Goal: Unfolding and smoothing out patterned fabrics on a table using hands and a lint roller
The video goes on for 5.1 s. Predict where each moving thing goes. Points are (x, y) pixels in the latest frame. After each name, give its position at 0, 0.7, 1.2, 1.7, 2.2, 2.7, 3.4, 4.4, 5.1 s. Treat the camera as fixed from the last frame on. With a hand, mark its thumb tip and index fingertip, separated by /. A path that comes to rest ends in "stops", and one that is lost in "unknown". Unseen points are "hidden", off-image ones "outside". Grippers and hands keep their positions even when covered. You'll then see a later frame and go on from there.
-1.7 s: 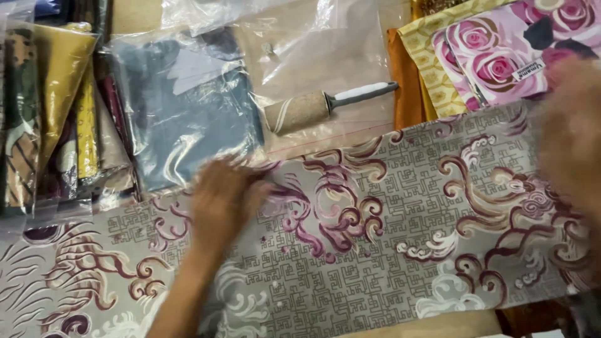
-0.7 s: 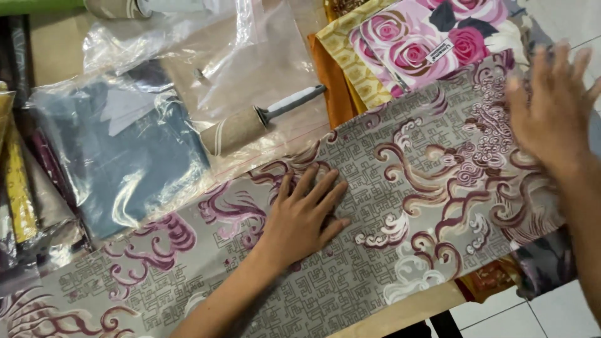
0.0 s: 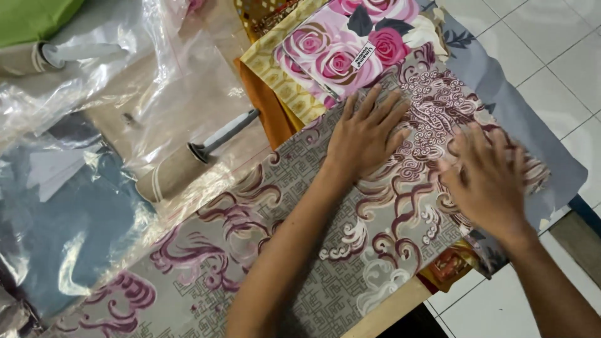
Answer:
gray fabric with purple swirl pattern: (296, 239) (306, 229) (307, 228) (308, 227) (306, 228) (306, 228) (307, 223) (305, 222) (307, 228)
left hand: (409, 134)/(410, 101) (407, 134)/(407, 101) (408, 133)/(409, 102) (409, 133)/(408, 102) (409, 132)/(409, 101) (433, 147)/(421, 124) (506, 205)/(495, 204) (474, 123)/(448, 110) (422, 47)/(412, 48)
right hand: (441, 164)/(457, 127) (519, 171)/(536, 171) (541, 171)/(549, 153) (545, 155)/(551, 161) (532, 166)/(544, 167) (555, 163)/(573, 199) (542, 187)/(544, 174) (530, 178)/(544, 179) (548, 164)/(568, 163)

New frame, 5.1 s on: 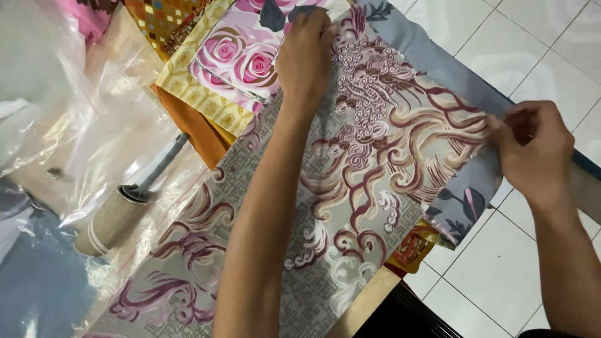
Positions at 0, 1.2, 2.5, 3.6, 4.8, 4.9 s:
gray fabric with purple swirl pattern: (268, 239) (275, 233) (279, 229) (275, 234) (257, 257) (258, 259)
left hand: (335, 29)/(326, 32) (405, 100)/(397, 50) (370, 51)/(351, 0) (363, 126)/(372, 93) (293, 171)/(276, 128) (288, 166)/(270, 126)
right hand: (491, 119)/(509, 115) (408, 151)/(429, 107) (413, 147)/(457, 104) (396, 184)/(418, 143) (403, 190)/(425, 151) (403, 189)/(426, 151)

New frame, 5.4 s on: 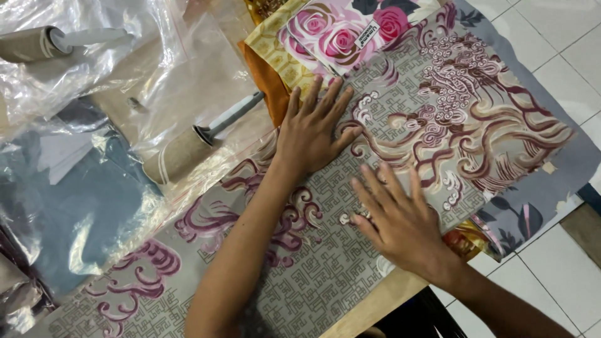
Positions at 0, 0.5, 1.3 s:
gray fabric with purple swirl pattern: (308, 218) (306, 219) (284, 248)
left hand: (361, 132)/(354, 87) (360, 134)/(346, 88) (268, 219)/(243, 173)
right hand: (355, 220)/(356, 173) (403, 241)/(438, 196) (406, 242)/(439, 197)

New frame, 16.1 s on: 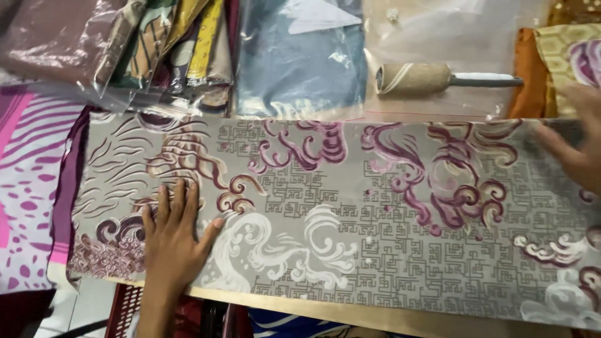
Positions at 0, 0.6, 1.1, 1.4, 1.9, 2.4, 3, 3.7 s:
lint roller with gray and white handle: (439, 79) (450, 67) outside outside outside outside outside outside
left hand: (221, 220)/(192, 181) (223, 217)/(191, 181) (481, 211)/(492, 161) outside (587, 240)/outside (593, 239)/outside (592, 236)/outside outside
right hand: (536, 126)/(559, 90) (472, 81)/(493, 74) outside outside outside outside outside outside

